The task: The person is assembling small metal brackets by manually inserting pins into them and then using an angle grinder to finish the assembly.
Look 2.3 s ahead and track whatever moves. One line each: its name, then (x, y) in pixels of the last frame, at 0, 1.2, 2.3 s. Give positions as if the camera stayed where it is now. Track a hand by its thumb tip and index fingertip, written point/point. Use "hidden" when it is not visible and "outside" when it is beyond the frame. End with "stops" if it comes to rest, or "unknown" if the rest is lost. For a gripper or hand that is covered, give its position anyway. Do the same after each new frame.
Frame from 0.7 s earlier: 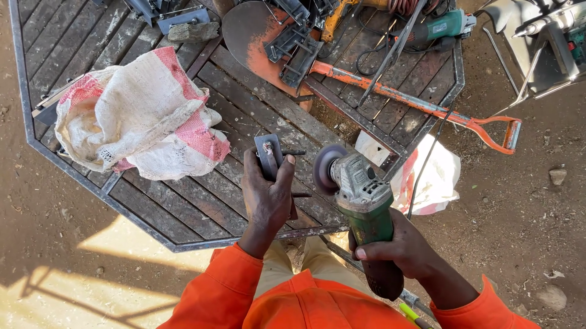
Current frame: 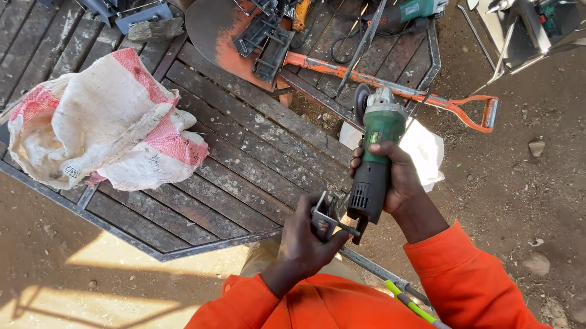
green and black angle grinder: (377, 154) (417, 128) (413, 64)
gray metal bracket with pins: (324, 219) (318, 207) (288, 218)
left hand: (348, 233)/(328, 207) (345, 216)/(323, 195) (314, 217)/(296, 212)
right hand: (371, 149)/(361, 151) (434, 128)/(398, 115) (421, 76)/(419, 55)

